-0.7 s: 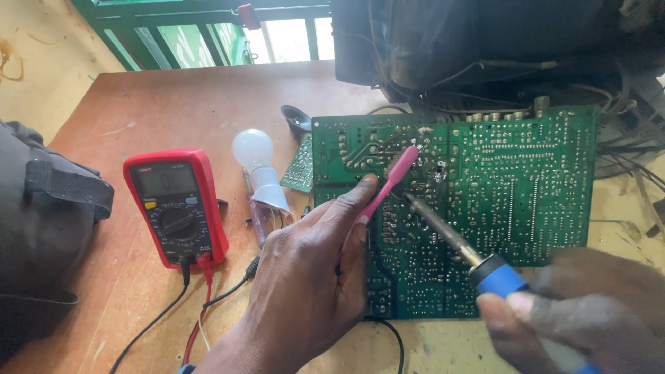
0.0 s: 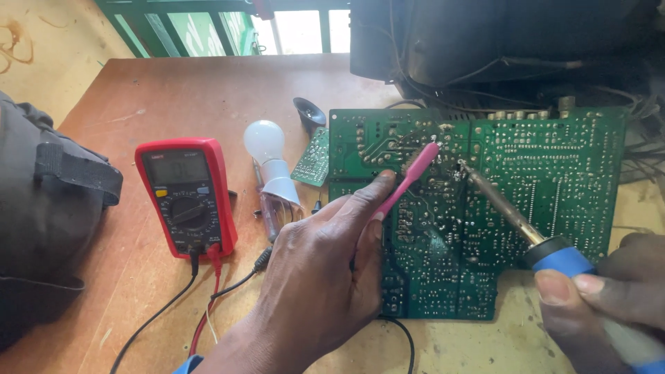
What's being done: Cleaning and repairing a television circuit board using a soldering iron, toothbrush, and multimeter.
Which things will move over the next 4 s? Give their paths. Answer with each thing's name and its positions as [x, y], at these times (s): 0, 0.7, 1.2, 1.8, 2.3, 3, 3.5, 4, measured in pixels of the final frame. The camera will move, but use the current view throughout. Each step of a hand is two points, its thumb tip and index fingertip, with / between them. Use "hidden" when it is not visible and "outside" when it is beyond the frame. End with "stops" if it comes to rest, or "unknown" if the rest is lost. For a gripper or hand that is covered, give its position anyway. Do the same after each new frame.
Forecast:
pink toothbrush: [403, 186] [403, 186] [403, 185] [401, 187] [402, 185] [430, 202] [434, 195] [441, 204]
blue soldering iron: [559, 262] [577, 248] [591, 259] [523, 284] [553, 276] [607, 223] [624, 212] [641, 248]
left hand: [375, 227]/[392, 172] [374, 225]/[393, 171] [374, 223]/[393, 169] [373, 224]/[391, 172] [373, 222]/[392, 172] [400, 235]/[419, 209] [406, 231]/[424, 204] [423, 236]/[436, 207]
right hand: [552, 277]/[586, 305] [588, 269]/[602, 271] [590, 275]/[633, 304] [514, 326]/[515, 297] [548, 288]/[587, 301] [611, 225]/[621, 254] [623, 205]/[661, 261] [596, 214]/[633, 225]

